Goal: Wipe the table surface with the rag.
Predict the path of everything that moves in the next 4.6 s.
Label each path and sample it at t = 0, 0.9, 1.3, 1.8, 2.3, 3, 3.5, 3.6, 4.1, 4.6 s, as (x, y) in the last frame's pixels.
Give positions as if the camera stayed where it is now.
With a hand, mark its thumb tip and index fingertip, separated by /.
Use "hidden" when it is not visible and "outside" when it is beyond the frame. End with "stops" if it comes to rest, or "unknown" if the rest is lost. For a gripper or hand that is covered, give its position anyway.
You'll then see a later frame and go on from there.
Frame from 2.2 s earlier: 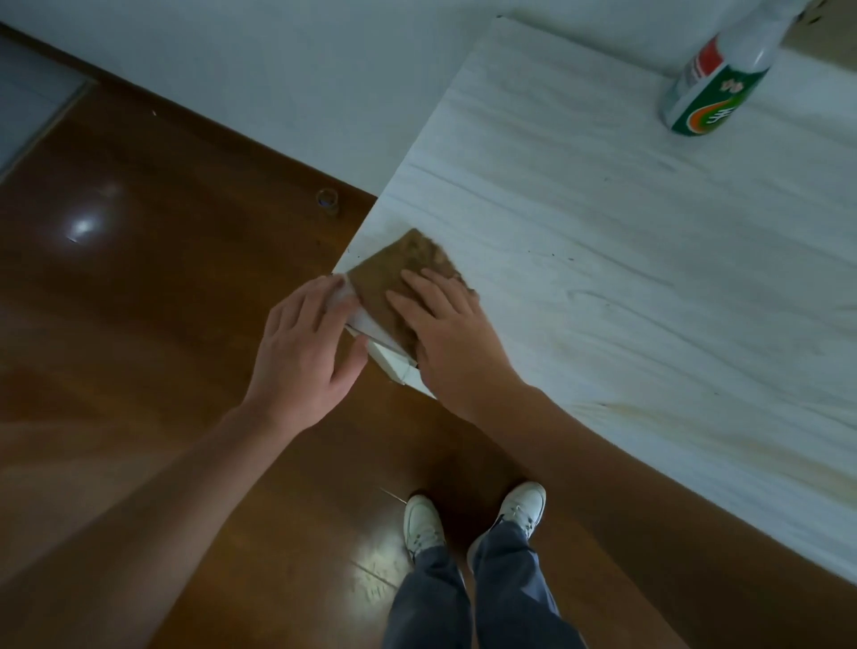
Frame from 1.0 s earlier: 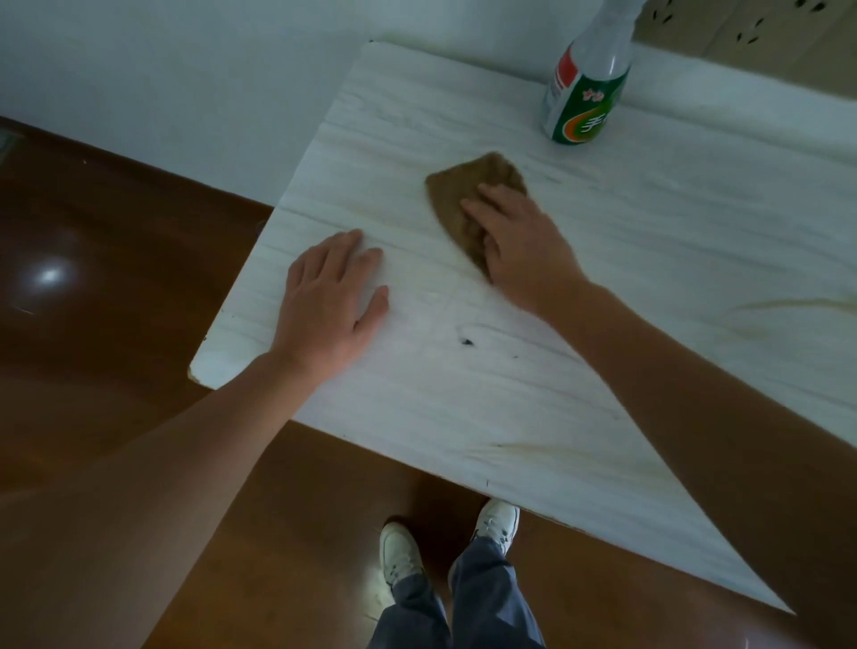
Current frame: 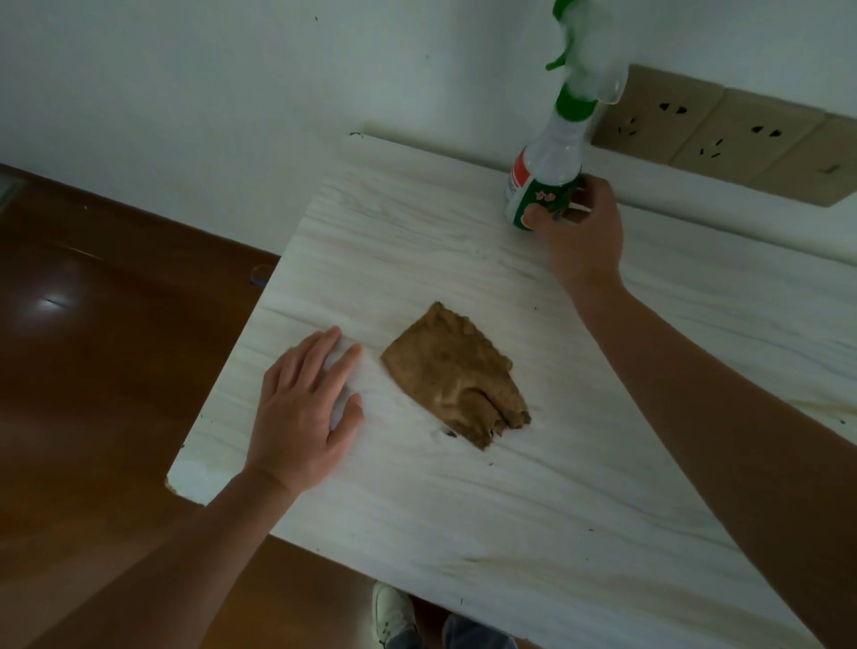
brown rag: (455, 372) (440, 353) (496, 220) (544, 306) (598, 224) (613, 234) (435, 380) (419, 430) (519, 357) (402, 472)
white spray bottle with green label: (553, 158) (399, 152) stops
right hand: (527, 210)/(569, 182) (446, 408)/(418, 385) (492, 249)/(481, 217) (547, 345)/(523, 310) (581, 250)/(585, 218) (606, 258)/(615, 224) (457, 439)/(429, 392) (445, 489)/(411, 442) (523, 403)/(510, 353) (405, 537)/(383, 483)

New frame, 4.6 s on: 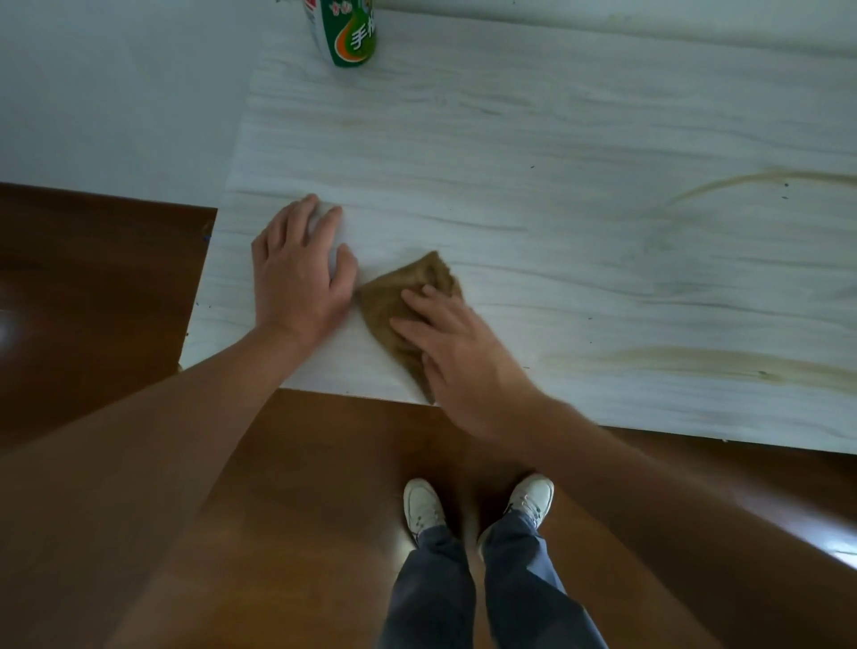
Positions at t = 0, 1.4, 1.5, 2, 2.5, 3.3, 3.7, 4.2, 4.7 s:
brown rag: (410, 310) (577, 199) (593, 180) (542, 132) (504, 126) (607, 141) (600, 151) (589, 213) (635, 217)
left hand: (341, 247)/(330, 213) (475, 286)/(453, 254) (486, 265)/(462, 232) (474, 244)/(458, 205) stops
right hand: (427, 352)/(395, 319) (606, 227)/(572, 200) (612, 207)/(581, 178) (562, 160)/(534, 136) (526, 143)/(494, 129) (624, 139)/(622, 127) (606, 161)/(611, 128) (569, 234)/(564, 206) (633, 259)/(599, 219)

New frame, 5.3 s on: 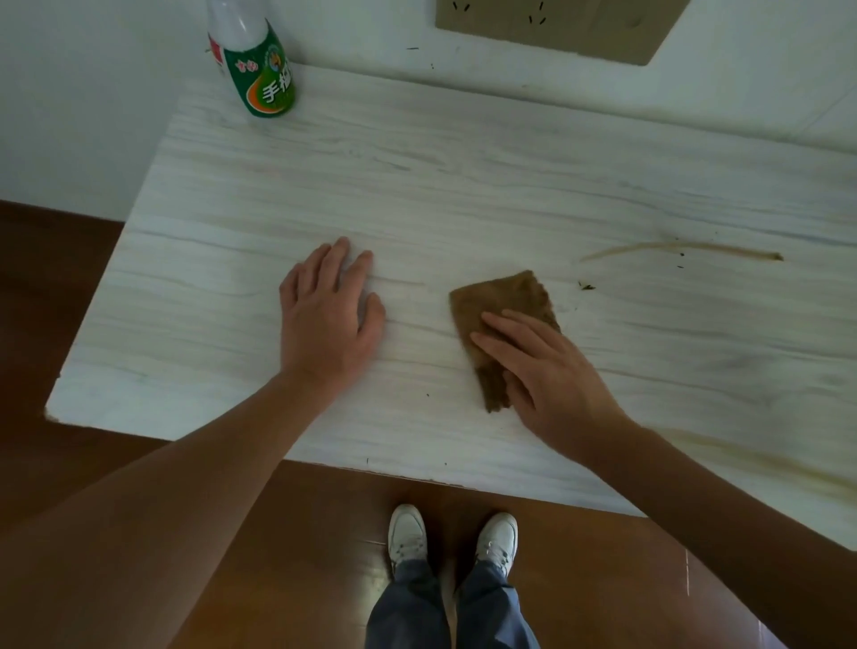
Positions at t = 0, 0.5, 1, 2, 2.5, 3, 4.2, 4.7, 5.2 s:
brown rag: (502, 328) (427, 312) (460, 397) (454, 397) (584, 432) (585, 235) (574, 320) (579, 299) (536, 211)
left hand: (369, 294)/(360, 255) (362, 285)/(357, 259) (332, 321)/(336, 290) (340, 367)/(322, 327) (482, 392)/(464, 355) (478, 390)/(466, 349) (479, 393)/(463, 352) (496, 297)/(476, 258) (487, 288)/(469, 253)
right hand: (507, 374)/(477, 335) (438, 354)/(405, 313) (465, 455)/(423, 404) (459, 438)/(445, 389) (601, 478)/(568, 442) (597, 263)/(575, 234) (595, 361)/(560, 329) (600, 333)/(570, 297) (550, 242)/(523, 213)

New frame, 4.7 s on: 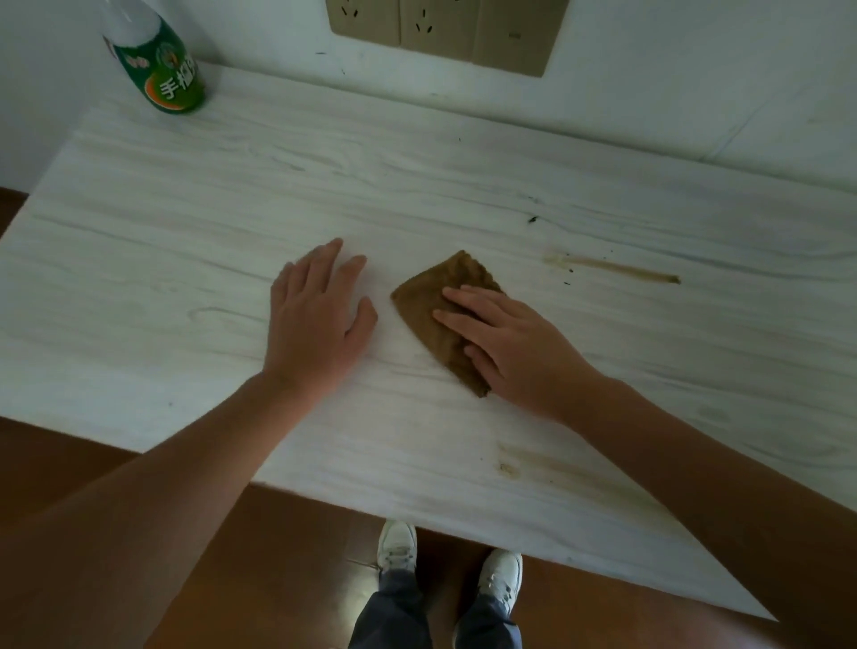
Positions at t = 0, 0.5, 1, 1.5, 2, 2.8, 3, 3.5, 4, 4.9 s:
brown rag: (451, 310) (424, 220) (470, 144) (575, 191) (450, 228) (473, 311) (486, 303) (526, 269) (446, 254) (607, 286)
left hand: (362, 303)/(353, 263) (360, 293)/(353, 258) (360, 297)/(349, 257) (360, 294)/(350, 256) (360, 294)/(351, 254) (363, 295)/(354, 255) (362, 296)/(355, 254) (360, 295)/(353, 254) (360, 294)/(352, 254) (467, 315)/(457, 277)
right hand: (470, 347)/(442, 308) (436, 252)/(414, 221) (458, 153)/(464, 122) (556, 205)/(568, 170) (441, 262)/(432, 219) (486, 361)/(456, 323) (500, 342)/(474, 307) (533, 313)/(505, 275) (459, 289)/(427, 260) (598, 327)/(579, 284)

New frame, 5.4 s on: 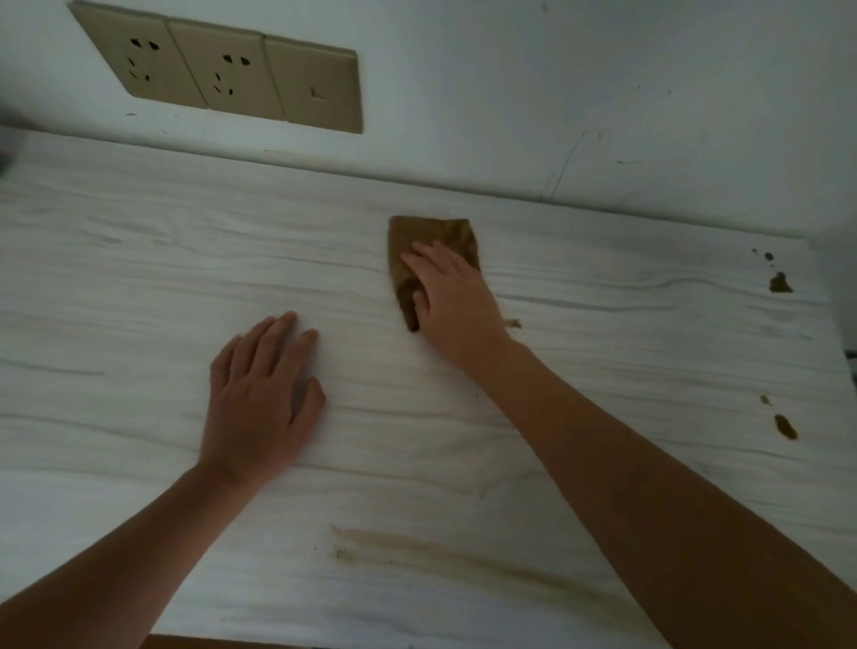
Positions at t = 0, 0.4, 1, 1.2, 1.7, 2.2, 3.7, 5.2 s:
brown rag: (431, 264) (474, 228) (489, 295) (485, 261) (470, 349) (427, 470) (317, 552) (695, 583)
left hand: (309, 381)/(305, 337) (308, 380)/(304, 335) (309, 381)/(304, 335) (309, 380)/(303, 335) (311, 383)/(305, 339) (235, 516)/(237, 452) (232, 517)/(229, 460) (495, 573)/(480, 508)
right hand: (420, 294)/(411, 257) (485, 215)/(469, 204) (489, 298)/(511, 271) (482, 254)/(512, 235) (462, 356)/(487, 321) (425, 485)/(436, 430) (305, 586)/(289, 526) (688, 612)/(662, 553)

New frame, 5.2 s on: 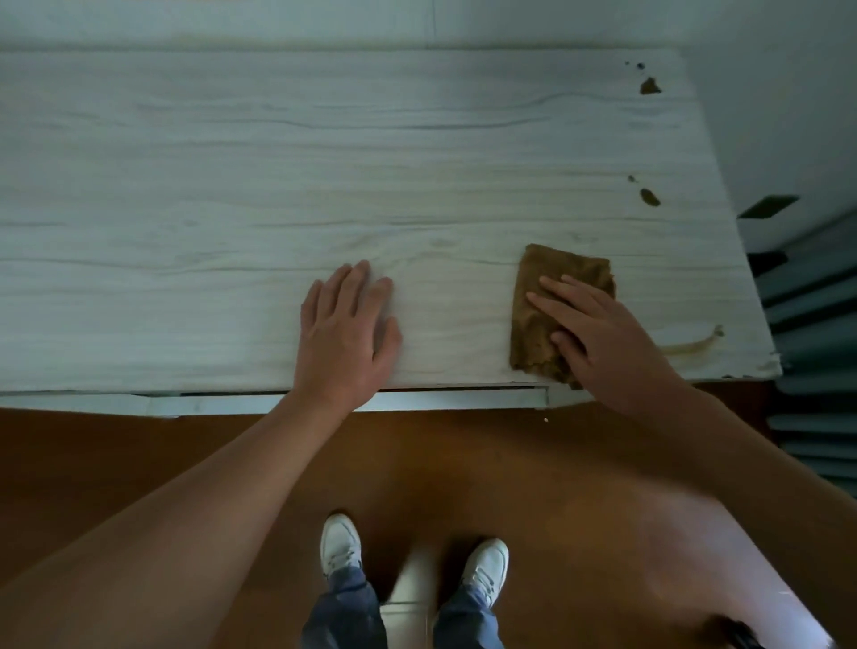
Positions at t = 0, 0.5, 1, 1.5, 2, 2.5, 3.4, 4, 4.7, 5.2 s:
brown rag: (558, 310) (440, 335) (554, 320) (475, 332) (594, 291) (576, 259) (546, 194) (494, 129) (506, 75) (585, 76)
left hand: (390, 320)/(381, 286) (387, 316)/(378, 282) (387, 318)/(377, 283) (388, 317)/(379, 283) (484, 305)/(458, 274) (504, 248)/(491, 221) stops
right hand: (555, 334)/(532, 295) (442, 368)/(413, 335) (546, 343)/(524, 301) (476, 357)/(451, 321) (598, 318)/(572, 280) (589, 268)/(558, 244) (551, 210)/(531, 179) (494, 146)/(475, 118) (506, 87)/(487, 70) (580, 85)/(565, 66)

